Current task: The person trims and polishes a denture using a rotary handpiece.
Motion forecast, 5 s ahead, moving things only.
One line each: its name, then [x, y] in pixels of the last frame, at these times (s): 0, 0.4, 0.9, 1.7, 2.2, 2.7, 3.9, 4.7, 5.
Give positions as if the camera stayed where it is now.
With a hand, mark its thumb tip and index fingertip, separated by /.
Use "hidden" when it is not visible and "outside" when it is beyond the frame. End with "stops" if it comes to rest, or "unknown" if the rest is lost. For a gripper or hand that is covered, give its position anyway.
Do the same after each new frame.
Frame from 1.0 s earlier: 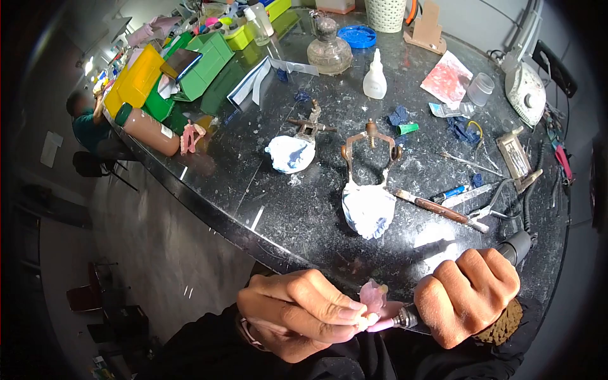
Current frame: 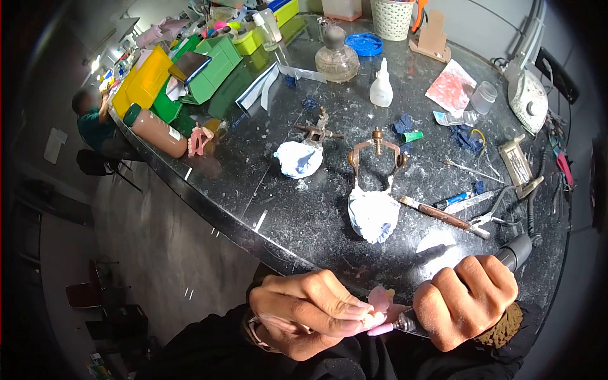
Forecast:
pink partial denture: [380, 306] [368, 314] [371, 341] [363, 311] [365, 311] [366, 311] [367, 313] stops
rotary handpiece with pink bur: [458, 296] [454, 298] [445, 303] [446, 293] [453, 289] stops
left hand: [355, 320]/[352, 327] [345, 324]/[339, 318] [357, 356]/[371, 312] [359, 319]/[368, 301] [360, 317]/[369, 299] [361, 316]/[369, 297] [366, 322]/[357, 306] [365, 322]/[361, 306] [365, 325]/[363, 306]
right hand: [433, 318]/[443, 292] [386, 313]/[399, 286] [400, 336]/[383, 311] [368, 328]/[437, 303] [375, 324]/[442, 301] [378, 323]/[445, 300] [373, 325]/[439, 300] [376, 326]/[439, 303] [379, 321]/[441, 309]

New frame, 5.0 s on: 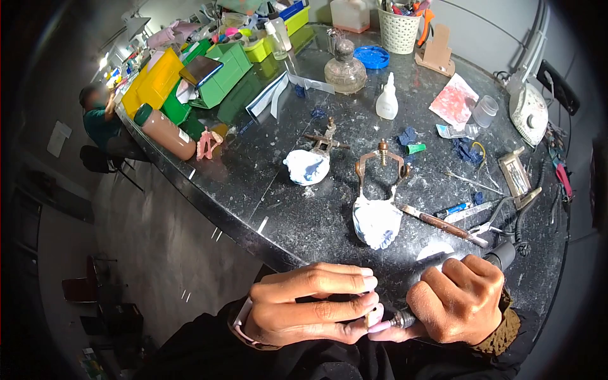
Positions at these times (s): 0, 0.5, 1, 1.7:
left hand: [368, 325]/[367, 306] [369, 325]/[365, 305] [367, 334]/[364, 317] [373, 331]/[363, 319]
right hand: [380, 322]/[440, 310] [380, 321]/[440, 310] [421, 326]/[435, 308] [395, 318]/[436, 310]

